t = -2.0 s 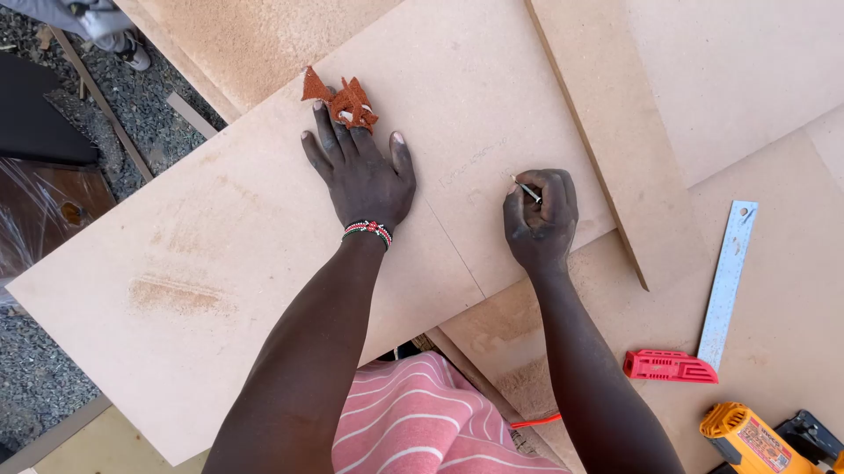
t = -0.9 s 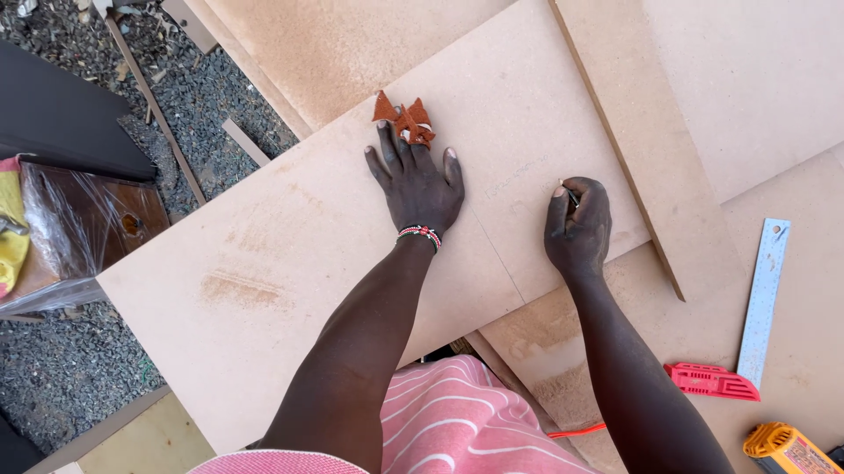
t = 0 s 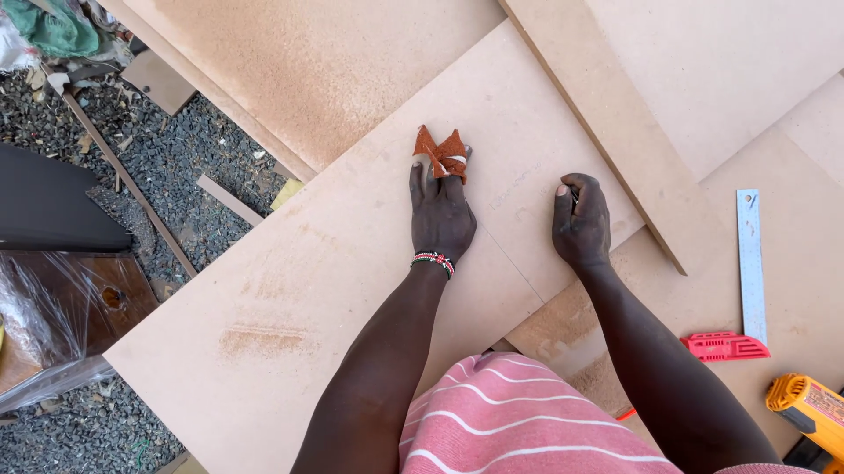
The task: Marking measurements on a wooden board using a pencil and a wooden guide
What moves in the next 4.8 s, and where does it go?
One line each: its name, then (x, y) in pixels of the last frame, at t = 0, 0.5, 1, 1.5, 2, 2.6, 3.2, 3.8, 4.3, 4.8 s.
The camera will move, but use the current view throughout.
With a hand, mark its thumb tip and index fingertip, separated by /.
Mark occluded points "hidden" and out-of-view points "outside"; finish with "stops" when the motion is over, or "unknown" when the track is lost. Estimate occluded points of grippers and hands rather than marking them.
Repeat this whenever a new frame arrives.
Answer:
short pencil stub: (572, 195) (574, 193) (572, 197) (572, 197) (568, 201) (568, 187) (564, 191) (566, 209) stops
right hand: (565, 185)/(566, 177) (569, 189)/(574, 180) (566, 191)/(565, 185) (566, 192)/(563, 188) (557, 194)/(559, 190) (558, 182)/(556, 176) (554, 187)/(552, 184) (557, 207)/(556, 203) (551, 205)/(548, 203) (561, 204)/(557, 204)

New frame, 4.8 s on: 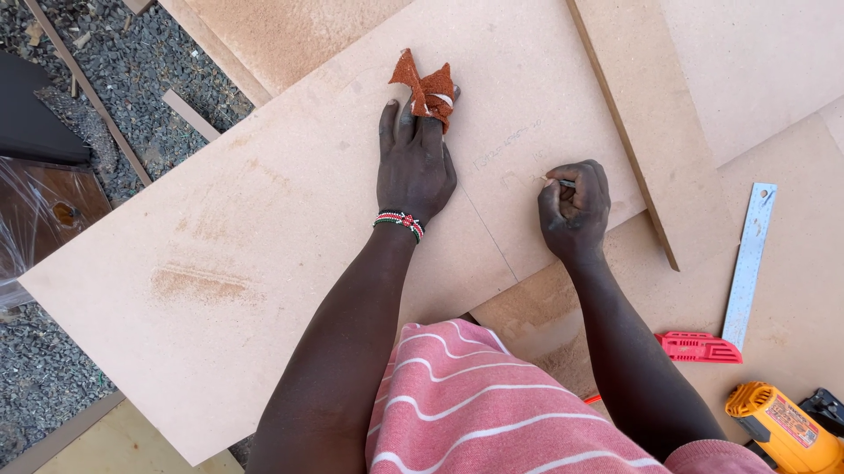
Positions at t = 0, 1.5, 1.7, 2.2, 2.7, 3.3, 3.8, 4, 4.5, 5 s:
short pencil stub: (559, 182) (570, 177) (568, 178) (576, 173) (577, 172) (557, 201) (561, 198) stops
right hand: (556, 174)/(551, 173) (566, 168)/(562, 165) (566, 172)/(563, 171) (575, 166)/(568, 164) (577, 166)/(571, 162) (552, 195)/(548, 192) (558, 194)/(552, 192) (555, 196)/(551, 193) (561, 194)/(557, 191) (563, 194)/(558, 190)

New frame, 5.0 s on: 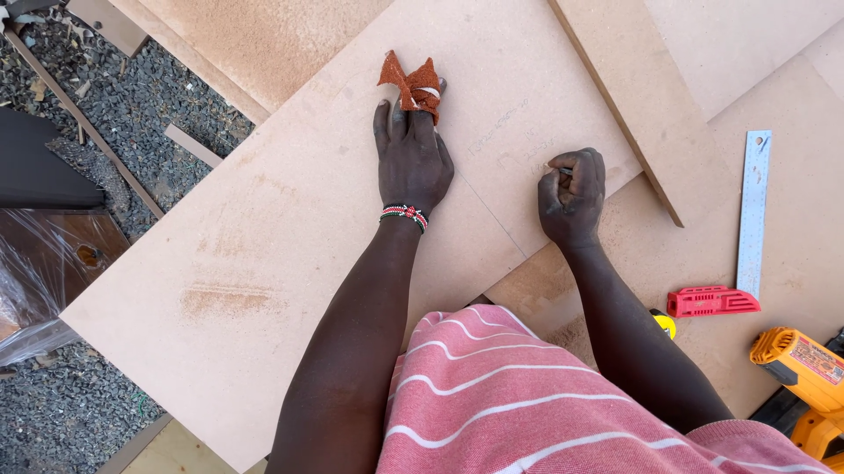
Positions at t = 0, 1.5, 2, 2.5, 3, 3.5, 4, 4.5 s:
short pencil stub: (562, 170) (599, 135) (593, 120) (577, 128) (574, 130) (555, 144) (577, 131) (512, 169)
small metal bit: hidden hidden hidden hidden hidden hidden outside (588, 52)
left hand: (432, 125)/(429, 109) (413, 113)/(413, 91) (412, 114)/(413, 90) (412, 115)/(411, 87) (412, 116)/(411, 90) (414, 115)/(412, 84) (417, 101)/(411, 80) (417, 105)/(411, 87)
right hand: (560, 166)/(554, 162) (592, 136)/(594, 132) (582, 122)/(587, 115) (573, 134)/(564, 126) (567, 134)/(564, 128) (546, 146)/(545, 143) (565, 123)/(564, 119) outside

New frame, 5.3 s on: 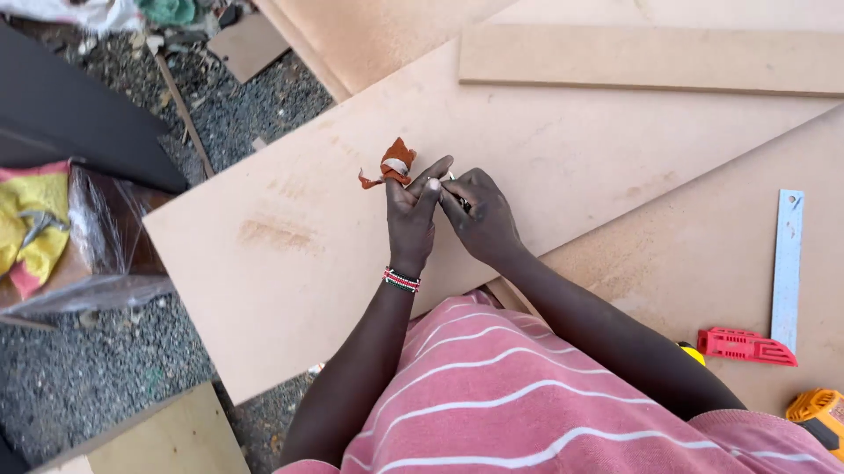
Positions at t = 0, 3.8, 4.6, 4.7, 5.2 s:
short pencil stub: (462, 203) (614, 178) (600, 180) (598, 181) (606, 178)
right hand: (441, 191)/(436, 187) (609, 176)/(605, 173) (591, 178)/(588, 177) stops

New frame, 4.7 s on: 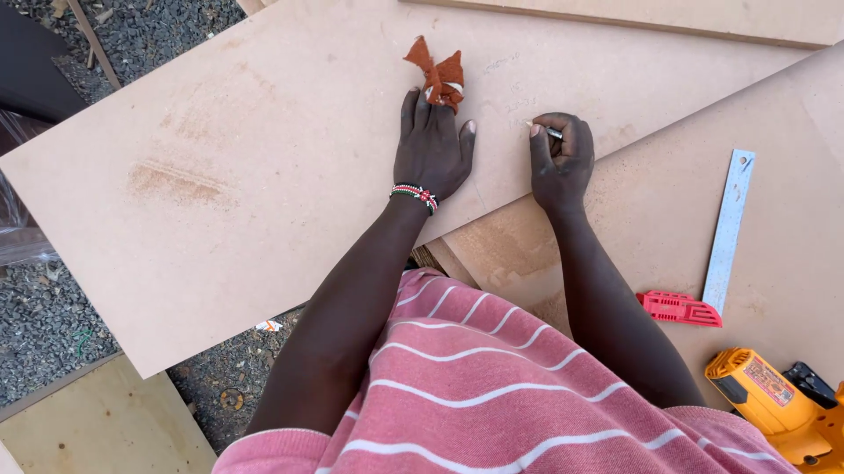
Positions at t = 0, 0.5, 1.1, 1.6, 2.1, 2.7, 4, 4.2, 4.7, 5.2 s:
left hand: (472, 121)/(450, 109) (471, 117)/(450, 104) (470, 119)/(451, 87) (470, 118)/(452, 90) (471, 119)/(452, 90) (470, 119)/(453, 94) (470, 118)/(452, 89) stops
right hand: (540, 125)/(538, 123) (545, 124)/(543, 124) (529, 140)/(524, 134) (534, 133)/(528, 129) (536, 138)/(529, 135) (538, 129)/(536, 129) (535, 127)/(535, 127) (536, 128)/(535, 128) (541, 129)/(536, 126) (547, 129)/(539, 125)

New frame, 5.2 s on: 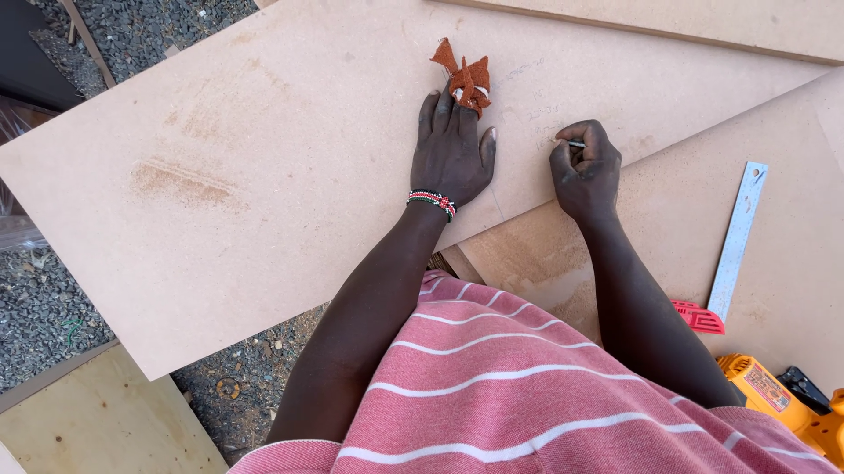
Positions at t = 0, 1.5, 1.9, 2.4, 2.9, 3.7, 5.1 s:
short pencil stub: (571, 144) (564, 143) (589, 145) (594, 144) (591, 146) (599, 141) (578, 141)
left hand: (492, 129)/(472, 96) (494, 129)/(474, 99) (494, 132)/(473, 102) (471, 167)/(453, 138) (450, 198)/(427, 164) stops
right hand: (568, 142)/(561, 138) (558, 143)/(553, 140) (579, 144)/(577, 142) (587, 145)/(586, 144) (584, 146)/(584, 147) (597, 138)/(596, 141) (572, 143)/(565, 139)

